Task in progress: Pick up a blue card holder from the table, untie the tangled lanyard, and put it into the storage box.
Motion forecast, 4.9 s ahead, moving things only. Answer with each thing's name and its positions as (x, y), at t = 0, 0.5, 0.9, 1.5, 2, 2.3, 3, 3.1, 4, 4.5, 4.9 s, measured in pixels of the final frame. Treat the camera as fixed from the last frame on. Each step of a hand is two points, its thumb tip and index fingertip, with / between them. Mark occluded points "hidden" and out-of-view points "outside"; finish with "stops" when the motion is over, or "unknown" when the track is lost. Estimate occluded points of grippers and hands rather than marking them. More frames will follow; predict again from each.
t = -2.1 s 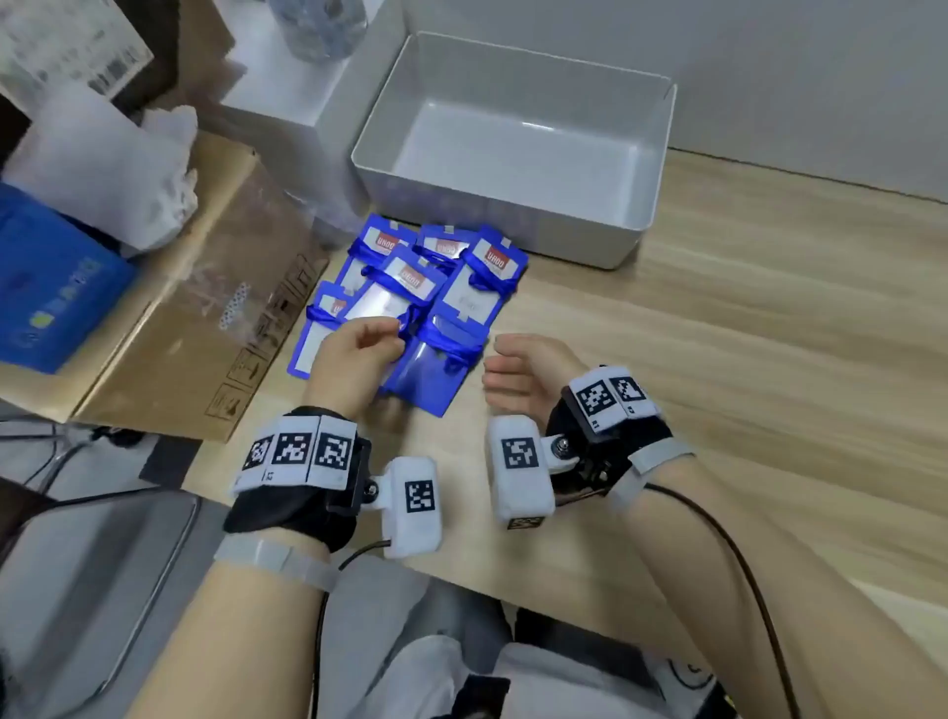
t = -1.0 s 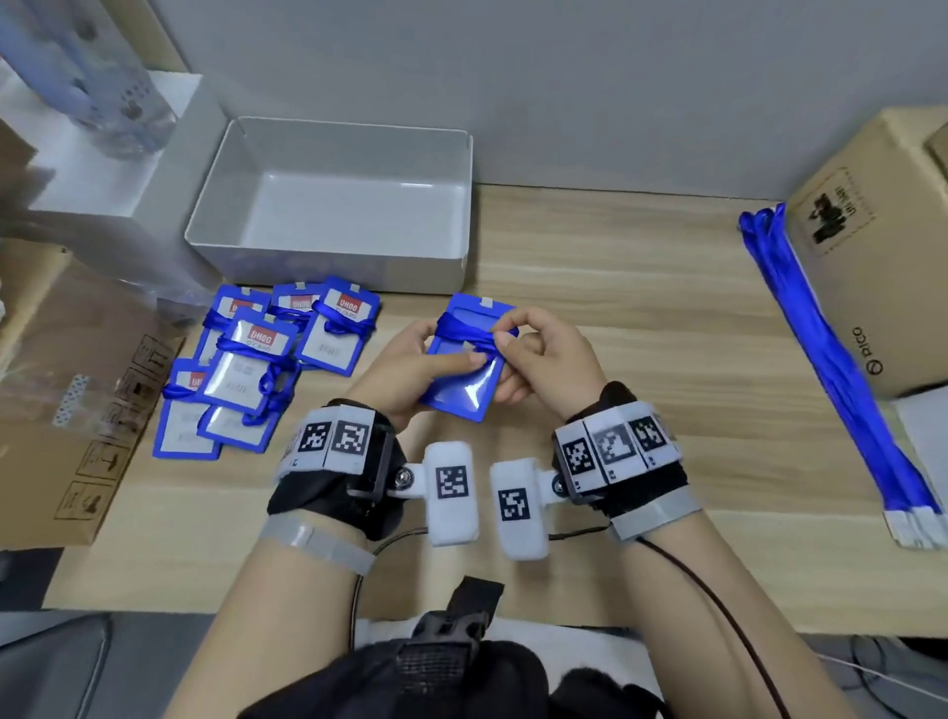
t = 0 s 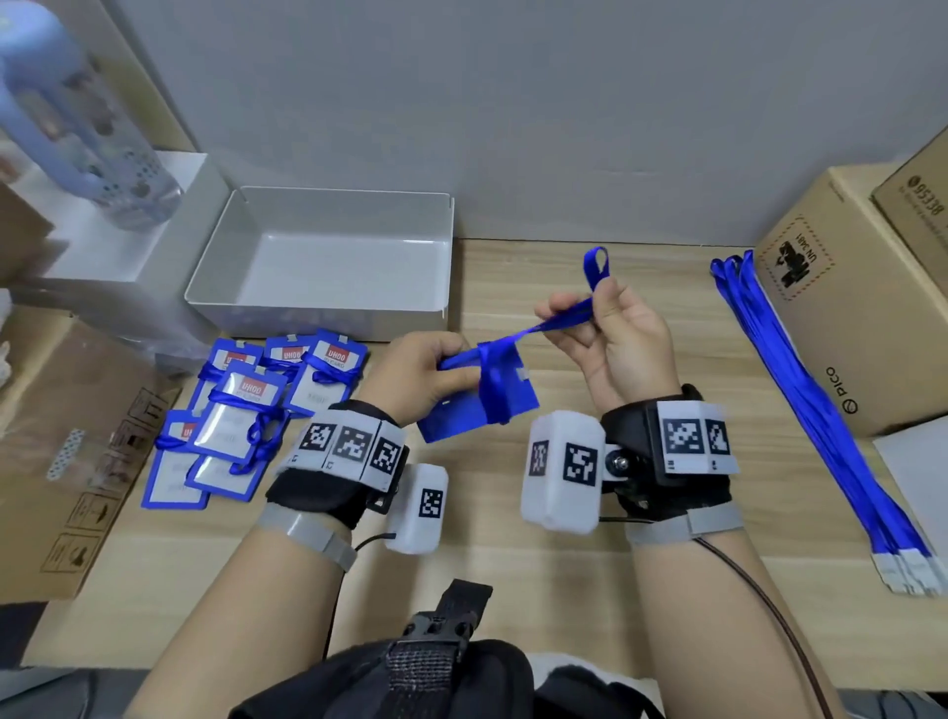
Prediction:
blue card holder: (477, 394) (453, 380) (490, 389) (481, 407) (496, 404) (491, 400) (479, 396) (470, 397) (479, 375) (395, 289) (311, 170)
old blue lanyard: (541, 326) (547, 411) (536, 415) (535, 427) (536, 427) (533, 426) (529, 423) (520, 414) (522, 342) (510, 301) (411, 210)
left hand: (489, 372)/(466, 386) (449, 356)/(481, 302) (497, 361)/(507, 291) (484, 329)/(493, 347) (492, 298)/(490, 340) (495, 293)/(484, 334) (477, 289)/(468, 329) (477, 295)/(463, 331) (499, 371)/(501, 358) (390, 263)/(398, 273) (316, 130)/(320, 140)
right hand: (603, 277)/(585, 288) (588, 324)/(594, 316) (520, 324)/(526, 303) (501, 334)/(503, 325) (497, 327)/(500, 318) (494, 324)/(502, 314) (483, 331)/(496, 327) (507, 299)/(494, 294) (524, 259)/(513, 264) (575, 226)/(569, 234) (429, 192)/(425, 187)

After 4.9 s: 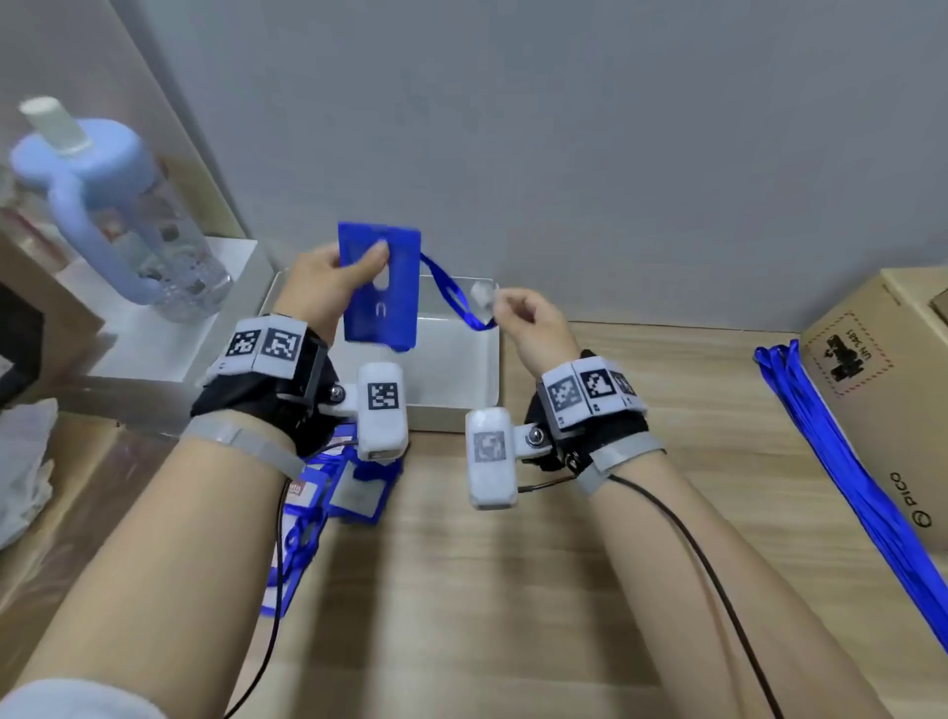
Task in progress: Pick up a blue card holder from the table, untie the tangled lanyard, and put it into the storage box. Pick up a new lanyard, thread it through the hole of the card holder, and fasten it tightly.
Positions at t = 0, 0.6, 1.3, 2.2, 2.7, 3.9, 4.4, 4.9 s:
blue card holder: (379, 286) (530, 419) (790, 534) (741, 523) (655, 499) (648, 504) (636, 494) (646, 506)
old blue lanyard: (452, 292) (397, 326) stops
new blue lanyard with white clip: hidden hidden (899, 546) (935, 493) (861, 476) (847, 481) (833, 476) (850, 486)
left hand: (385, 245)/(388, 255) (520, 383)/(538, 387) (788, 500)/(809, 504) (756, 496)/(754, 488) (664, 473)/(688, 468) (666, 472)/(672, 490) (632, 464)/(648, 455) (663, 470)/(665, 459)
right hand: (493, 303)/(487, 296) (653, 460)/(656, 432) outside (841, 507)/(862, 480) (733, 475)/(731, 479) (692, 465)/(715, 459) (731, 463)/(724, 451) (701, 472)/(702, 479)

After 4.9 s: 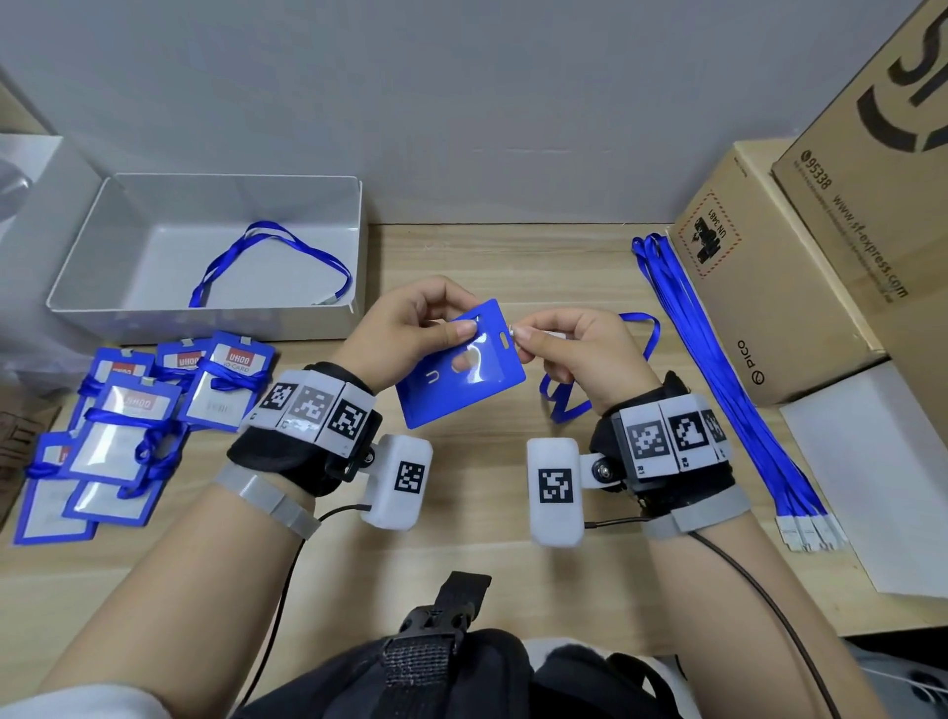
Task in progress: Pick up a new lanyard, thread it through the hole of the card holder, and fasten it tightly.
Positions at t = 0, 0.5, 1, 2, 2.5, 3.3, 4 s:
blue card holder: (461, 365) (455, 367) (448, 371) (542, 393) (645, 485) (705, 556) (715, 546)
new blue lanyard with white clip: (637, 322) (631, 326) (627, 333) (620, 333) (595, 324) (631, 348) (634, 355)
left hand: (475, 327)/(479, 317) (473, 328)/(481, 319) (476, 337)/(482, 327) (526, 333)/(546, 334) (569, 239)/(583, 252) (597, 248)/(597, 257) (602, 285)/(604, 259)
right hand: (515, 329)/(512, 333) (506, 339)/(504, 345) (508, 340)/(522, 324) (553, 386)/(557, 384) (660, 478)/(659, 474) (742, 559)/(739, 544) (707, 536)/(742, 523)

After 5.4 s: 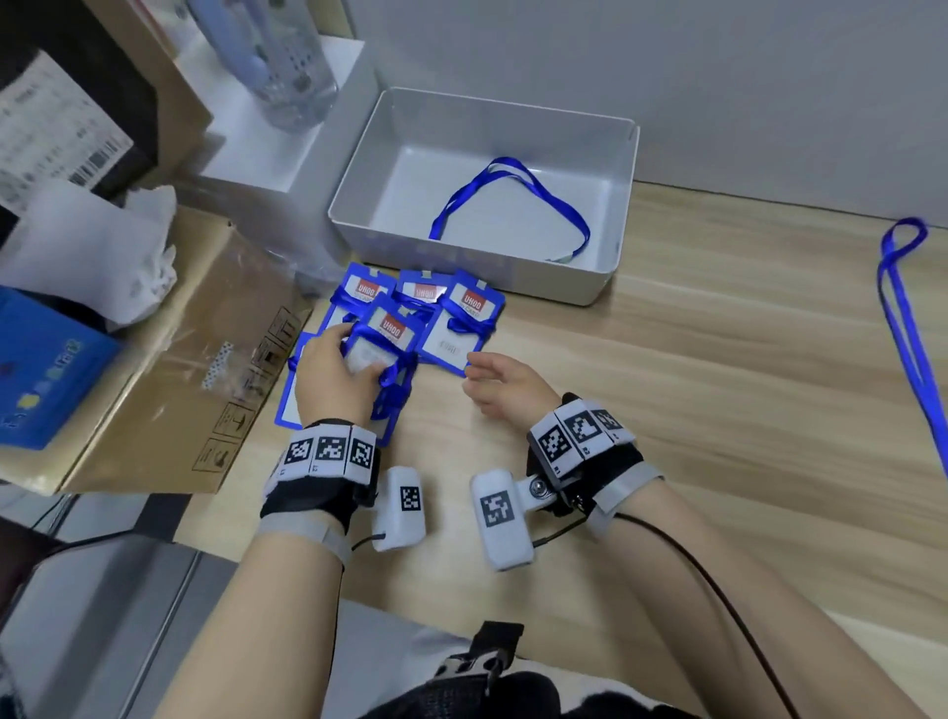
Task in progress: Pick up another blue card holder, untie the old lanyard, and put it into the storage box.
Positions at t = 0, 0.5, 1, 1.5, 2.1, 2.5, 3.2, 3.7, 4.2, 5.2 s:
blue card holder: (378, 344) (542, 327) (848, 397) outside (767, 451) (753, 476) (914, 564) (925, 592) outside (941, 566)
old blue lanyard: (394, 359) (549, 321) (848, 388) outside outside (915, 447) outside outside outside outside
left hand: (381, 361)/(350, 325) (502, 332)/(500, 310) (748, 407)/(724, 343) (783, 387)/(759, 388) (692, 380)/(644, 397) (657, 403)/(687, 350) (747, 459)/(763, 380) (753, 472)/(762, 355) (773, 466)/(814, 370) (762, 465)/(810, 362)
right hand: (461, 382)/(466, 354) (575, 318)/(589, 274) (770, 353)/(782, 327) (785, 408)/(832, 395) outside (859, 411)/(876, 410) (773, 385)/(756, 386) (772, 398)/(816, 360) (753, 410)/(804, 396) (782, 389)/(816, 402)

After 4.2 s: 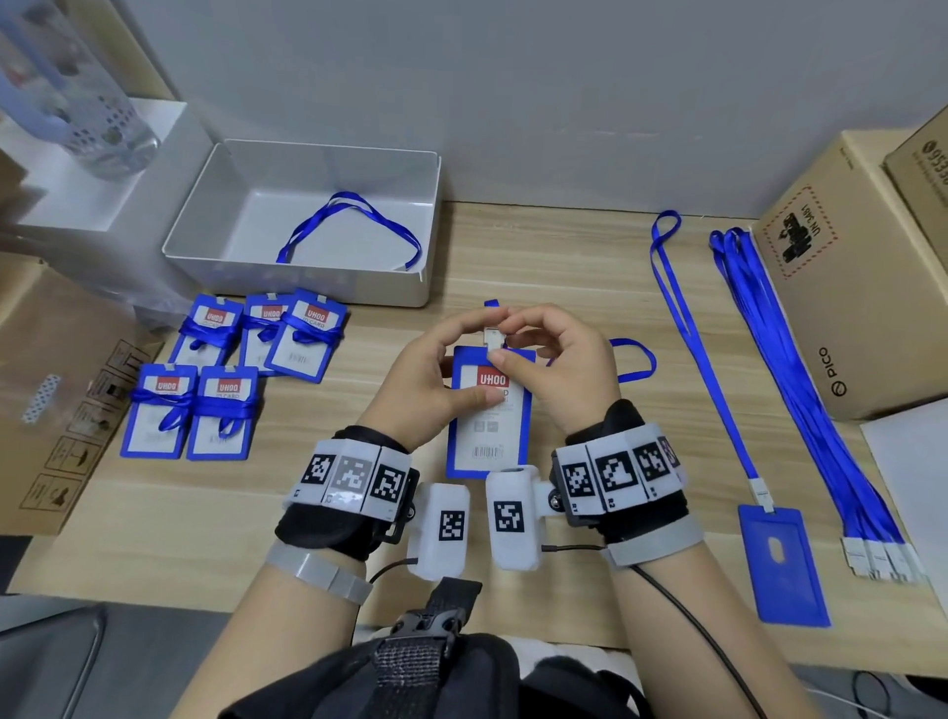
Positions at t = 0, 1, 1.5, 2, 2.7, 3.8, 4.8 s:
blue card holder: (490, 412) (503, 410) (524, 397) (525, 385) (489, 385) (378, 275) (454, 322)
old blue lanyard: (634, 356) (632, 356) (637, 357) (636, 358) (532, 345) (342, 341) (330, 241)
left hand: (507, 391)/(508, 309) (516, 397)/(519, 307) (528, 393)/(504, 333) (526, 386)/(510, 327) (491, 376)/(510, 304) (381, 259)/(376, 248) (319, 201)/(314, 175)
right hand: (488, 351)/(503, 329) (507, 332)/(520, 334) (538, 331)/(547, 315) (540, 321)/(555, 307) (498, 280)/(500, 255) (446, 271)/(445, 259) (449, 318)/(451, 306)

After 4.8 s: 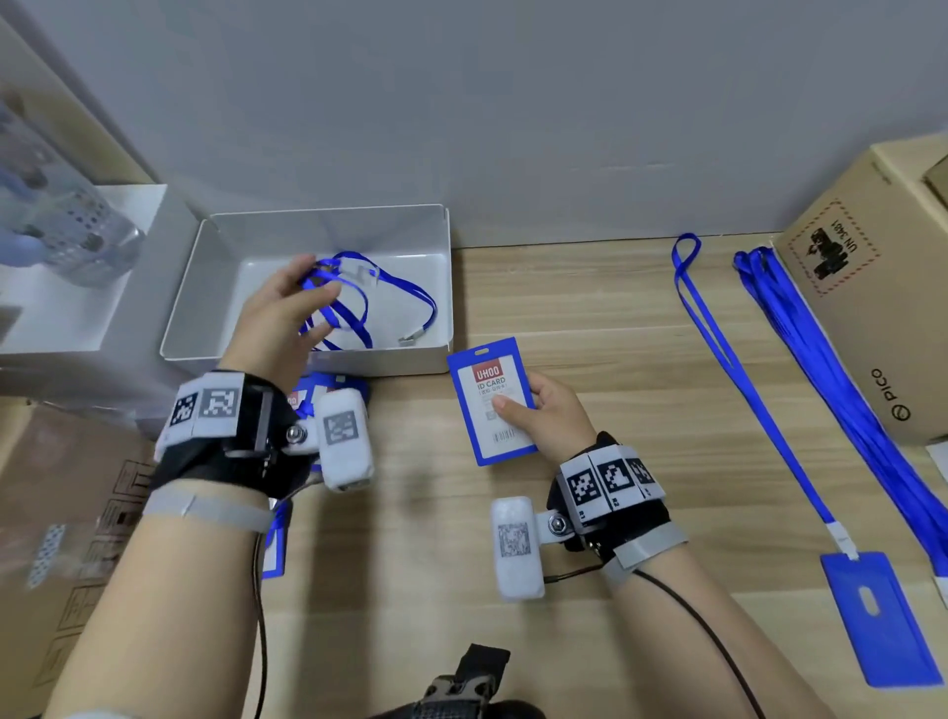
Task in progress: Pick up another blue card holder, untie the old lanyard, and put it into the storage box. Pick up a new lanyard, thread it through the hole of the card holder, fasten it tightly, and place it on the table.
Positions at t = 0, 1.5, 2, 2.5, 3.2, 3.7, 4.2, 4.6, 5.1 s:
blue card holder: (496, 400) (740, 441) (730, 439) (675, 437) (557, 428) (546, 437) (549, 436) (535, 437) (561, 425)
new blue lanyard with white clip: hidden (865, 440) outside (887, 407) (778, 419) (755, 430) (746, 432) (645, 458) (657, 476)
left hand: (336, 290)/(324, 258) (742, 423)/(751, 425) (735, 424)/(716, 378) (694, 423)/(710, 419) (578, 412)/(582, 419) (572, 414)/(575, 429) (579, 429)/(572, 435) (546, 421)/(565, 425) (556, 411)/(567, 371)
right hand: (491, 397)/(490, 382) (932, 574)/(930, 559) outside (716, 404)/(703, 348) (575, 414)/(577, 383) (569, 420)/(571, 396) (567, 425)/(566, 400) (611, 390)/(608, 381) (628, 381)/(623, 384)

